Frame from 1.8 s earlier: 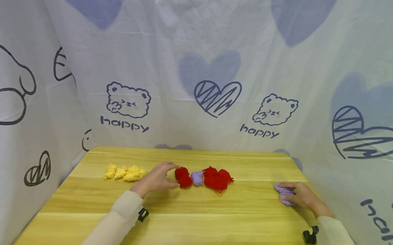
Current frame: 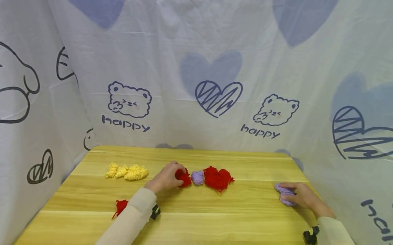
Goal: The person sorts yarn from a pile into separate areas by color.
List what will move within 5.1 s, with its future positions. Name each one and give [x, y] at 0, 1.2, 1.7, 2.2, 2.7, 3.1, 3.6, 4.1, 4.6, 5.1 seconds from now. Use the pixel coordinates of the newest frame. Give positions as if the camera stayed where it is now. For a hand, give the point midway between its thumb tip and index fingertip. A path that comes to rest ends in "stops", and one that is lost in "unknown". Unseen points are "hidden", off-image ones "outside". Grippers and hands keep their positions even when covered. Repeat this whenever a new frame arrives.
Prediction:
red yarn skein: [183, 178] [182, 179] [181, 179] [179, 177] [173, 178] [164, 184] [155, 193] [146, 199] [143, 204] [139, 206]
left hand: [184, 175] [186, 174] [183, 175] [180, 173] [174, 175] [166, 180] [158, 188] [150, 194] [148, 199] [143, 201]

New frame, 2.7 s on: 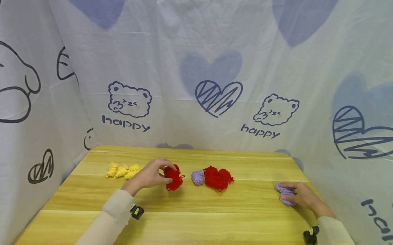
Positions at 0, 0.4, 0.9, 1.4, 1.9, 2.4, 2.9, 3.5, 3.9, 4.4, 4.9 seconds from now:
red yarn skein: [173, 178] [164, 184] [155, 193] [146, 198] [143, 204] [140, 207] [136, 209] [132, 211] [134, 210] stops
left hand: [174, 174] [166, 180] [158, 187] [150, 193] [148, 198] [143, 201] [139, 203] [136, 205] [137, 203] [151, 191] [168, 182]

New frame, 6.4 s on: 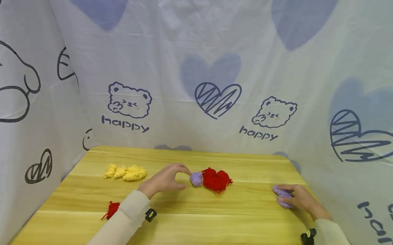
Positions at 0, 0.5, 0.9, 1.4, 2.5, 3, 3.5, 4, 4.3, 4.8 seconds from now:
left hand: [189, 178] [192, 176] [196, 173] [203, 174] [212, 177] stops

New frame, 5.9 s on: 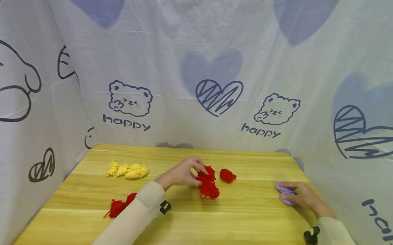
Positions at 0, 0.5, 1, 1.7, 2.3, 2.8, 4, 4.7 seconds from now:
loose red yarn bundle: [208, 183] [198, 182] [187, 180] [170, 198] [160, 205] [155, 208] stops
left hand: [203, 177] [194, 176] [183, 175] [169, 191] [159, 198] [154, 201] [156, 205] [156, 202]

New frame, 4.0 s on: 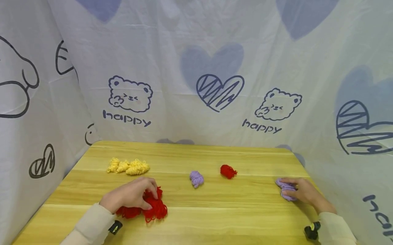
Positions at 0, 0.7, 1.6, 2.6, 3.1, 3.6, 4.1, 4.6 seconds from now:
right hand: [275, 184] [275, 183] [274, 183] [274, 182] [273, 175] [253, 169] [232, 170] [221, 172]

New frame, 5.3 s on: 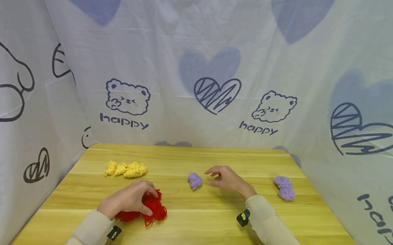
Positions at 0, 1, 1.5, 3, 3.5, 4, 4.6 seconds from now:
small purple yarn ball: [195, 181] [195, 181] [194, 181] [194, 185] [196, 185] [200, 185] [206, 183]
right hand: [205, 176] [193, 178] [190, 180] [193, 182] [194, 182] [198, 182] [204, 181]

